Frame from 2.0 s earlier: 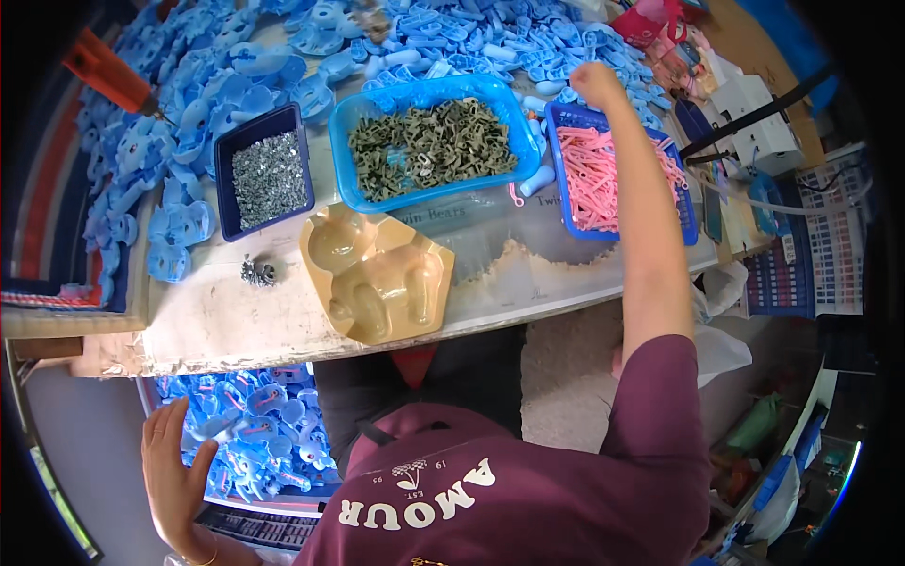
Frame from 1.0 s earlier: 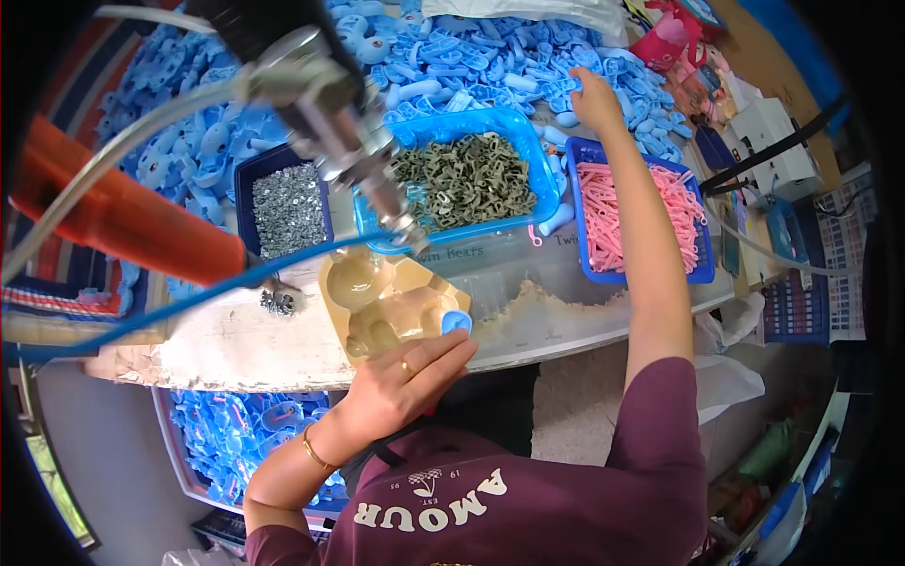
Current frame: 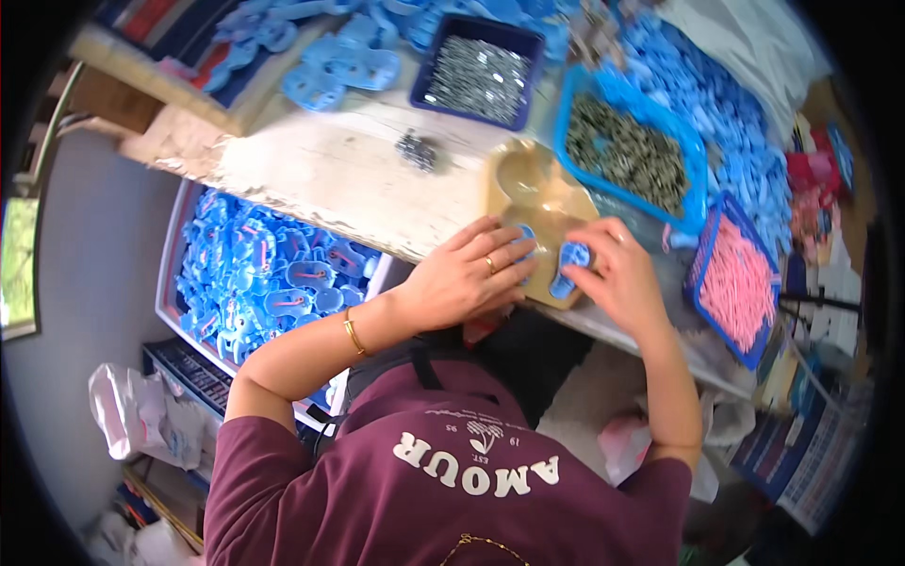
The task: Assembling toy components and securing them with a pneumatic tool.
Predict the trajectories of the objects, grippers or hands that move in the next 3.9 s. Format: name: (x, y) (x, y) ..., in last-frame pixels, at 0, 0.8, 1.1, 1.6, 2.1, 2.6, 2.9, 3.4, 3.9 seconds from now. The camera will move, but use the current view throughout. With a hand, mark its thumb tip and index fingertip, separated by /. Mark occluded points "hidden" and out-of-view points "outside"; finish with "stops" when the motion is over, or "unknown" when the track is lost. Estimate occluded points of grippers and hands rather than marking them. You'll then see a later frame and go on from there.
blue animal-shaped toy shell: (362, 58) (334, 57) (451, 186) (544, 213) (544, 219) (545, 220) (543, 222) (536, 209) (536, 209)
small blue toy leg: (525, 236) (520, 268) stops
small olive-green clip: hidden hidden hidden hidden hidden hidden (643, 150) (586, 247) (557, 246)
left hand: (507, 284)/(525, 253) (331, 93)/(315, 80) (455, 252)/(468, 244) (551, 286)/(573, 257) (544, 264)/(554, 208) (544, 261)/(555, 205) (542, 263)/(556, 208) (578, 248)/(585, 228) (550, 245)/(555, 232)
right hand: (574, 274)/(576, 246) (596, 262)/(595, 250) (614, 252)/(611, 241) (599, 275)/(609, 236) (578, 276)/(590, 229) (645, 175)/(643, 159) (638, 151)/(641, 143) (591, 259)/(593, 251) (744, 314)/(747, 300)

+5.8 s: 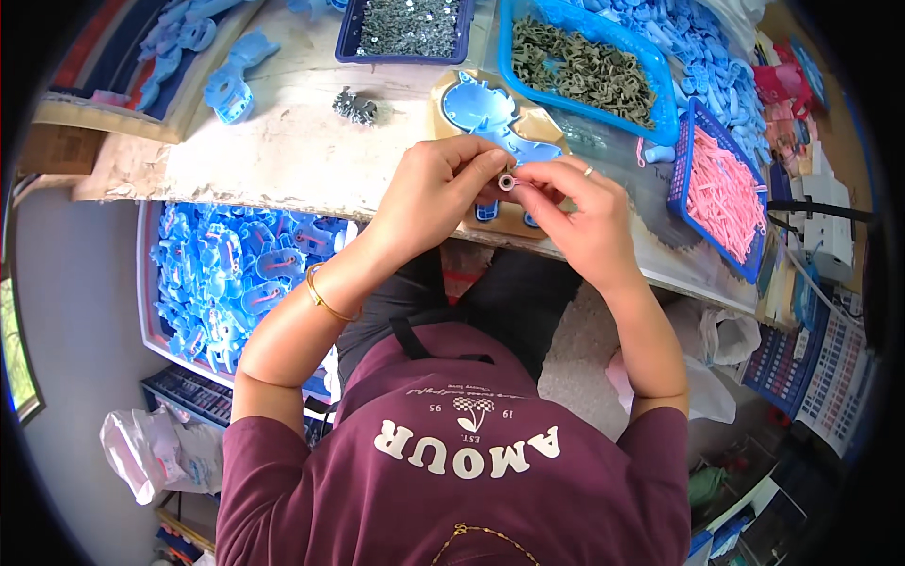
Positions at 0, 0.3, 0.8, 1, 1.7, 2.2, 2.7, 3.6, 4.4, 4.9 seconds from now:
orange electric screwdriver: hidden hidden hidden hidden hidden hidden outside outside (631, 32) (651, 69)
blue animal-shaped toy shell: (498, 132) (498, 132) (487, 140) (491, 139) (497, 140) (508, 153) stops
pink plastic lever: (520, 183) (495, 168) (495, 163) (501, 156) (511, 160) (527, 169) stops
small olive-green clip: (505, 175) (482, 157) hidden hidden hidden (487, 162) stops
left hand: (497, 156)/(501, 164) (437, 113)/(441, 101) (483, 202)/(484, 178) (488, 205)/(490, 174) (487, 201)/(491, 164) (429, 98)/(433, 86) (427, 42)/(419, 33) (516, 149)/(511, 131) (523, 174)/(523, 161) (530, 204)/(537, 169)
right hand: (525, 188)/(524, 176) (506, 175)/(509, 162) (509, 169)/(505, 160) (515, 171)/(506, 159) (540, 170)/(545, 165) unknown

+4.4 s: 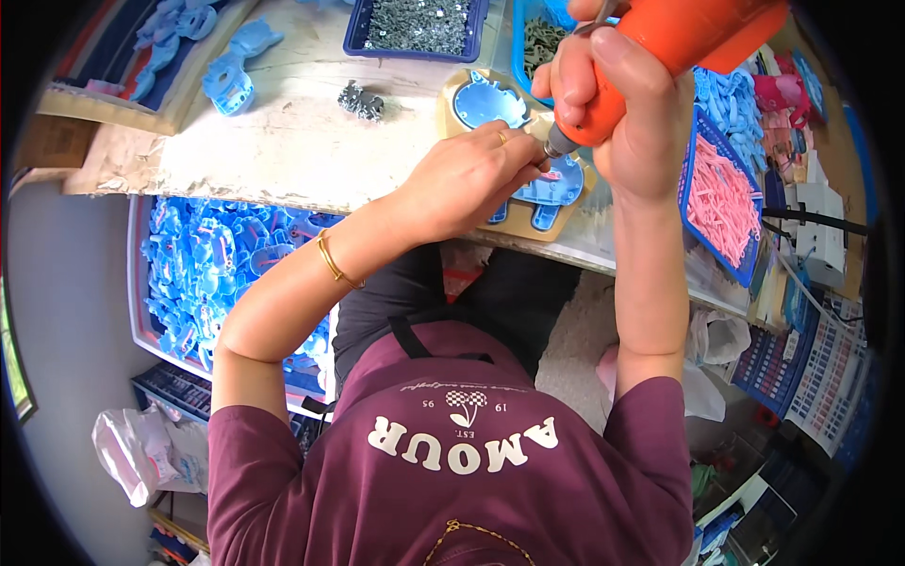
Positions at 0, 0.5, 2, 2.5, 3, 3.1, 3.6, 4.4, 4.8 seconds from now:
orange electric screwdriver: (658, 50) (667, 83) hidden hidden outside stops
silver and black pneumatic tool: hidden hidden hidden (615, 58) (633, 56) (676, 44) outside stops
blue animal-shaped toy shell: (516, 149) (518, 148) (516, 150) (518, 155) (516, 154) (518, 154) (231, 266) hidden hidden
small blue toy leg: hidden hidden hidden hidden hidden hidden hidden (607, 186) (544, 215)
left hand: (533, 178)/(533, 164) (536, 206)/(545, 172) (488, 210)/(510, 184) (486, 213)/(507, 189) (484, 208)/(500, 187) (487, 207)/(504, 189) (207, 314)/(209, 279) (579, 209)/(606, 166) (516, 231)/(552, 208)
right hand: (598, 26)/(580, 6) (623, 76)/(606, 52) unknown

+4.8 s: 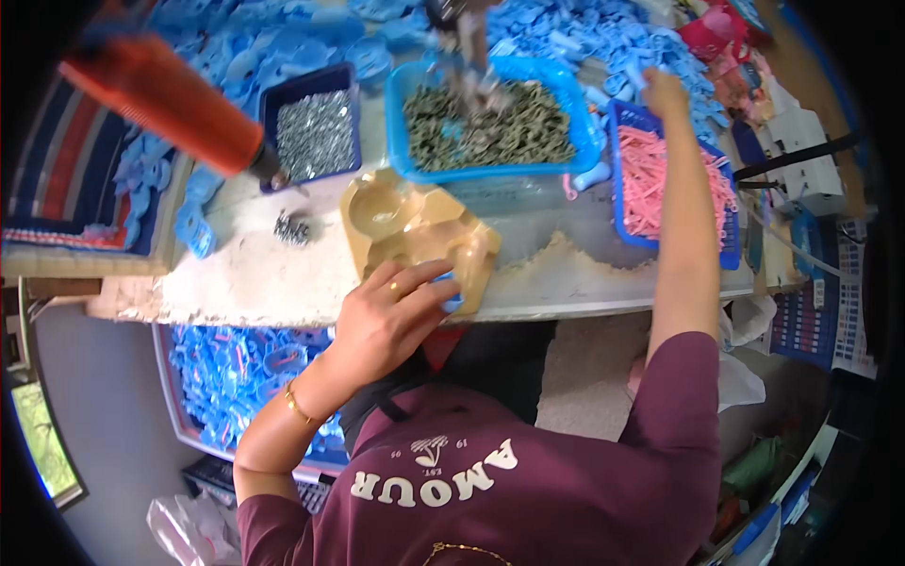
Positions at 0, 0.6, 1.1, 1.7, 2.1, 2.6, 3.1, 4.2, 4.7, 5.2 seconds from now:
blue animal-shaped toy shell: (195, 215) (195, 215) (195, 215) (333, 263) (413, 235) (426, 233) stops
small blue toy leg: (448, 293) (458, 255) (458, 291) stops
small blue toy leg: (639, 79) (471, 212) (404, 279) (407, 290) (409, 298) stops
small olive-green clip: hidden hidden hidden hidden hidden hidden hidden (467, 224) (438, 232) (432, 235)
left hand: (436, 311)/(457, 283) (456, 301)/(461, 283) (235, 249)/(217, 232) (396, 343)/(387, 320) (396, 311)/(367, 257) (451, 273)/(435, 211) (450, 273)/(438, 220) (448, 226)/(453, 212) (429, 230)/(436, 216) (421, 223)/(430, 221)
right hand: (642, 87)/(648, 77) (497, 227)/(485, 200) (418, 308)/(407, 277) (375, 267)/(366, 246) (463, 220)/(447, 203) (489, 271)/(474, 216) (488, 257)/(485, 228) (500, 228)/(501, 210) (640, 183)/(644, 179) (627, 154)/(632, 141)

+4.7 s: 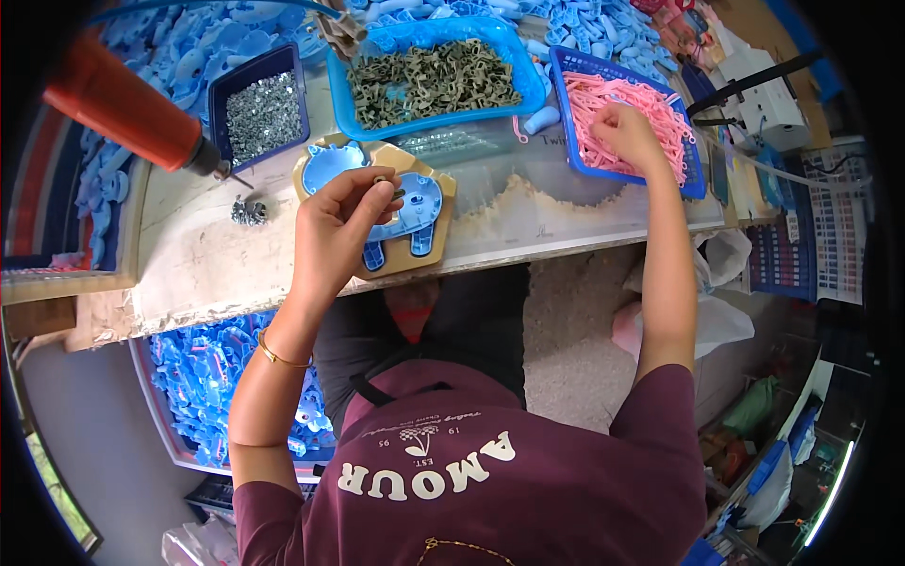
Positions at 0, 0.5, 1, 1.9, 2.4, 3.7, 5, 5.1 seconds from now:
orange electric screwdriver: (124, 109) (124, 109) (124, 109) (124, 109) hidden (161, 102) (294, 52) (295, 48)
blue animal-shaped toy shell: (379, 192) (379, 192) (379, 192) (379, 192) (360, 194) (382, 195) (362, 207) (362, 207)
pink plastic lever: hidden (557, 94) (384, 191) (341, 229) (339, 229) (356, 221) stops
small olive-green clip: (394, 188) (384, 194) (379, 199) (353, 215) (353, 214) hidden (355, 217) (355, 217)
left hand: (384, 186)/(390, 174) (375, 181)/(386, 180) (372, 182)/(385, 188) (318, 194)/(321, 181) (336, 217)/(337, 206) (375, 243)/(365, 217) (355, 181)/(345, 171) (363, 186)/(351, 176)
right hand: (595, 130)/(599, 126) (575, 94)/(579, 82) (438, 173)/(445, 157) (387, 215)/(388, 204) (382, 215)/(383, 205) (122, 81)/outside (256, 74)/(271, 93) (263, 74)/(286, 105)

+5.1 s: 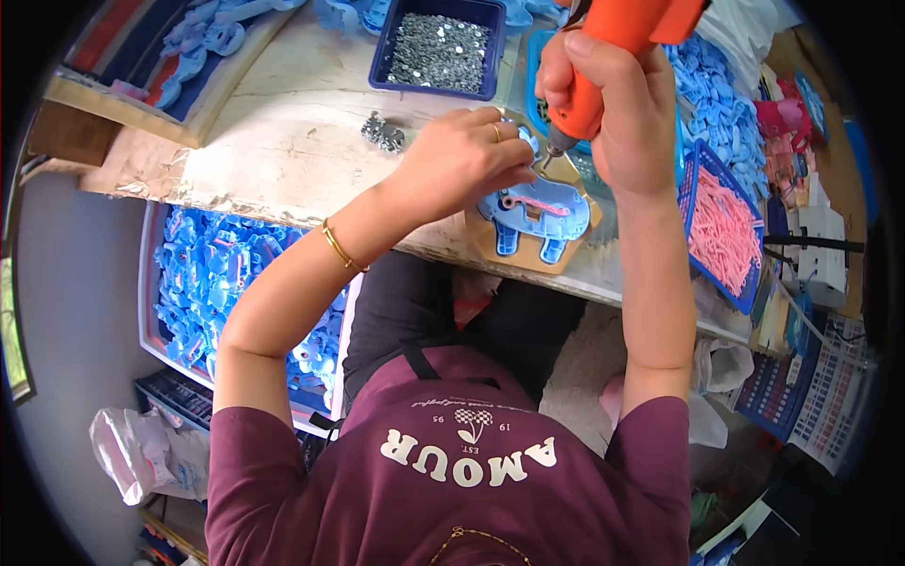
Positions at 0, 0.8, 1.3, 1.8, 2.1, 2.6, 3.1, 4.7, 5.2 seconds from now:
orange electric screwdriver: (615, 45) (659, 105) (663, 112) (664, 123) (663, 121) (599, 72) hidden hidden hidden
silver and black pneumatic tool: hidden hidden hidden hidden hidden hidden (649, 39) (651, 113) (604, 107)
left hand: (523, 172)/(517, 157) (552, 216)/(548, 192) (539, 234)/(540, 212) (540, 234)/(537, 213) (540, 233)/(536, 213) (512, 235)/(527, 205) (512, 241)/(532, 204) (523, 220)/(510, 192) (515, 231)/(496, 183)
right hand: (584, 41)/(566, 77) (613, 91)/(598, 50) (606, 121)/(605, 96) (610, 129)/(608, 115) (603, 129)/(603, 128) (662, 68)/outside unknown

